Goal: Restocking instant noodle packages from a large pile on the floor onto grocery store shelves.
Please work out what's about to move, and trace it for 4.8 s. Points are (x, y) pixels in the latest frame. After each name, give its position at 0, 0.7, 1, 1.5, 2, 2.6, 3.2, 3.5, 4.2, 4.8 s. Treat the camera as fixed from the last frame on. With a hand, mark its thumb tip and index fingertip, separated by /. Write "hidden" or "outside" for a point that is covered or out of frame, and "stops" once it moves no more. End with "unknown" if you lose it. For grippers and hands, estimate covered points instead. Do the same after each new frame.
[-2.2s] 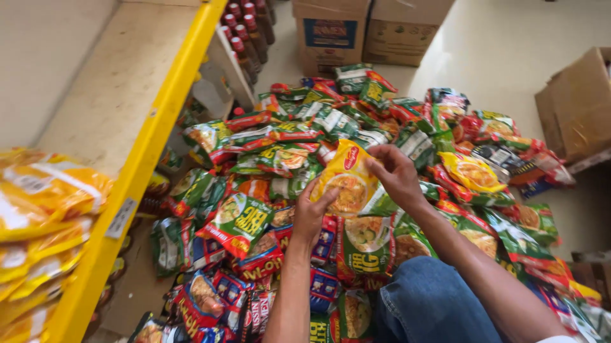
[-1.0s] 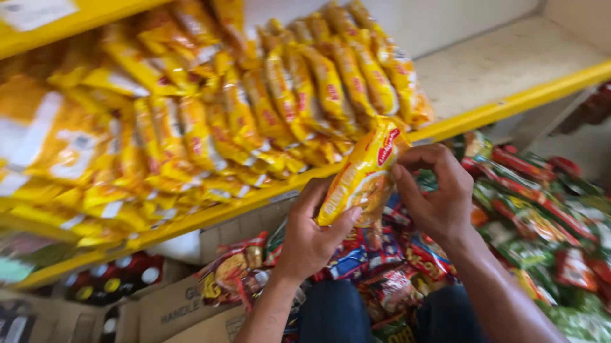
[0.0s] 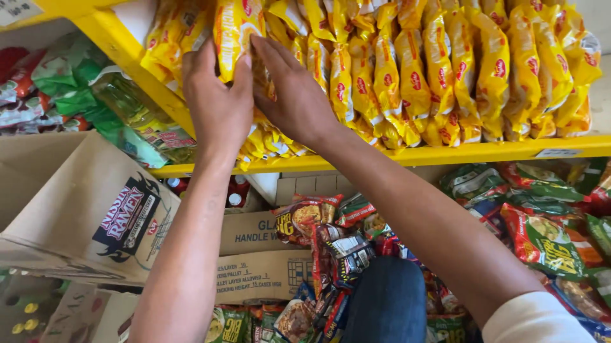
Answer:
yellow noodle packet: (239, 33) (239, 26) (244, 25) (252, 24) (253, 25) (254, 24) (248, 20) (248, 14) (245, 12) hidden
left hand: (242, 59)/(227, 36) (250, 64)/(218, 1) (251, 62)/(224, 5) (269, 98)/(251, 29) (263, 101)/(246, 29) (265, 91)/(245, 26) (261, 86)/(243, 29) (258, 85)/(243, 29) (281, 83)/(269, 42) (503, 182)/(515, 154)
right hand: (249, 93)/(255, 34) (251, 74)/(254, 35) (259, 79)/(260, 32) (272, 99)/(265, 36) (274, 97)/(268, 46) (277, 97)/(271, 46) (280, 97)/(272, 47) (271, 106)/(260, 53) (302, 111)/(287, 57) (519, 179)/(535, 141)

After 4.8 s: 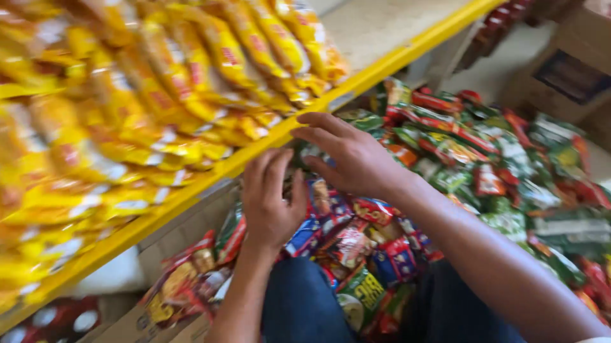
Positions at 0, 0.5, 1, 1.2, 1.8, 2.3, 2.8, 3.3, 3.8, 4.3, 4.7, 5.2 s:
yellow noodle packet: hidden outside outside outside outside outside outside (594, 212) (551, 218) (548, 216) (525, 199) (460, 155)
left hand: (300, 172)/(290, 150) (460, 183)/(458, 168) (542, 208)/(545, 200) (584, 227)/(585, 220) (592, 262)/(594, 255) (585, 265)/(584, 260) (581, 251)/(582, 242) (557, 207)/(534, 195) (547, 203)/(547, 202) (538, 205)/(534, 194) (512, 188)/(510, 177) (430, 143)/(432, 138)
right hand: (306, 165)/(295, 133) (478, 166)/(478, 144) (554, 197)/(560, 180) (596, 216)/(597, 201) outside outside outside outside (587, 214)/(588, 228) (582, 212)/(582, 223) (555, 196)/(556, 204) (490, 145)/(488, 149)

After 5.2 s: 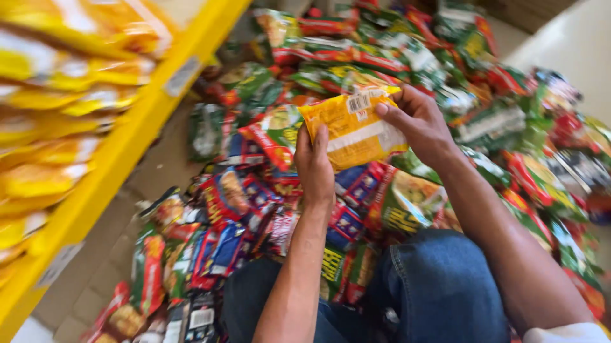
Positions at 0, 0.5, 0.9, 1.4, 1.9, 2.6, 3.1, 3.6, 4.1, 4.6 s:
yellow noodle packet: (353, 127) (246, 154) (104, 223) outside hidden hidden outside outside outside outside
left hand: (317, 125)/(321, 114) (226, 180)/(199, 151) (82, 277)/(34, 247) outside unknown
right hand: (379, 107)/(380, 108) (270, 121)/(269, 110) (142, 182)/(131, 152) outside unknown

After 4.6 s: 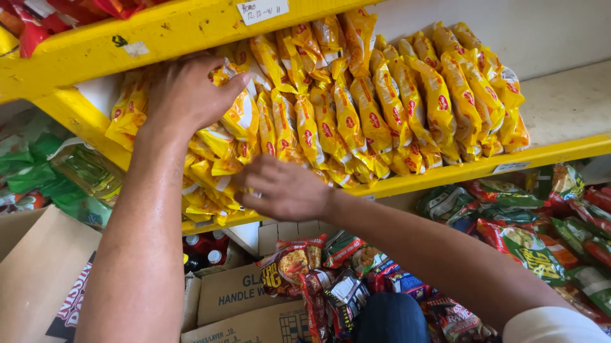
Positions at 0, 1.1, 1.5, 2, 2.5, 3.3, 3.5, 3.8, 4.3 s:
yellow noodle packet: (239, 107) (247, 108) (246, 109) (246, 110) (245, 108) (248, 111) (250, 110) (261, 107) hidden
left hand: (249, 80)/(222, 62) (253, 84)/(230, 69) (250, 84)/(228, 69) (249, 83)/(229, 69) (245, 77)/(228, 66) (242, 82)/(230, 69) (241, 78)/(221, 67) (254, 122)/(251, 107) (449, 252)/(449, 233)
right hand: (251, 192)/(237, 183) (261, 184)/(227, 171) (261, 185)/(229, 173) (265, 188)/(230, 177) (264, 191)/(234, 180) (271, 187)/(241, 174) (278, 194)/(247, 179) (319, 205)/(290, 191) (479, 241)/(474, 217)

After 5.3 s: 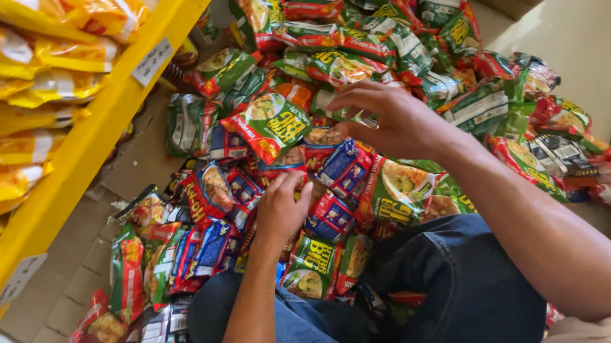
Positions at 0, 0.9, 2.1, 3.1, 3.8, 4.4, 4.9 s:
yellow noodle packet: hidden hidden outside hidden outside outside (550, 309)
yellow noodle packet: hidden hidden hidden hidden outside outside (543, 333)
green and red Xtra Big noodle packet: hidden hidden (536, 244) (536, 244) (551, 232) (585, 220) outside
left hand: (308, 181)/(301, 170) (388, 198)/(376, 176) (436, 208)/(444, 193) (529, 262)/(533, 225) (507, 248)/(527, 209) (517, 209)/(528, 185) (517, 201)/(535, 175)
right hand: (339, 135)/(328, 111) (416, 85)/(405, 61) (459, 137)/(453, 117) (566, 278)/(585, 279) outside outside (525, 304)/(543, 282)

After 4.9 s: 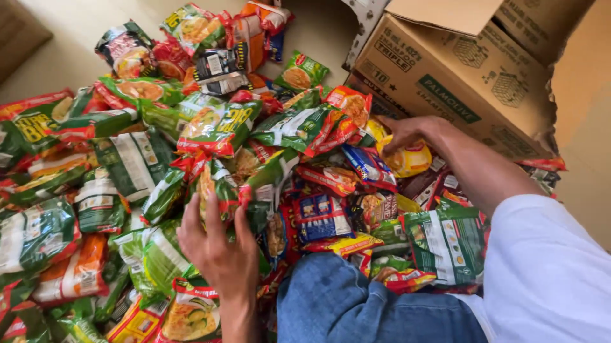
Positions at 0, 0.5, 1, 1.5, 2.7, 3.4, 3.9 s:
yellow noodle packet: (391, 147) (404, 157) (409, 182) (283, 232) (264, 244) stops
yellow noodle packet: (411, 160) (411, 168) (427, 191) (290, 245) hidden hidden hidden
yellow noodle packet: (373, 131) (373, 131) (373, 131) (373, 131) (384, 129) (248, 194) (171, 233)
yellow noodle packet: hidden hidden hidden hidden (403, 125) (297, 176) (252, 184)
green and red Xtra Big noodle packet: (270, 183) (304, 194) (304, 194) (304, 194) (304, 194) hidden hidden
left hand: (241, 210)/(212, 191) (295, 225)/(290, 213) (283, 228)/(277, 216) (272, 227)/(253, 206) (363, 203)/(361, 174) (270, 228)/(247, 194) (165, 254)/(168, 222)
right hand: (385, 156)/(375, 122) (384, 150)/(389, 135) (415, 169)/(414, 154) (393, 139)/(394, 125) (394, 145)/(399, 140) (307, 240)/(293, 221) (270, 193)/(254, 167)

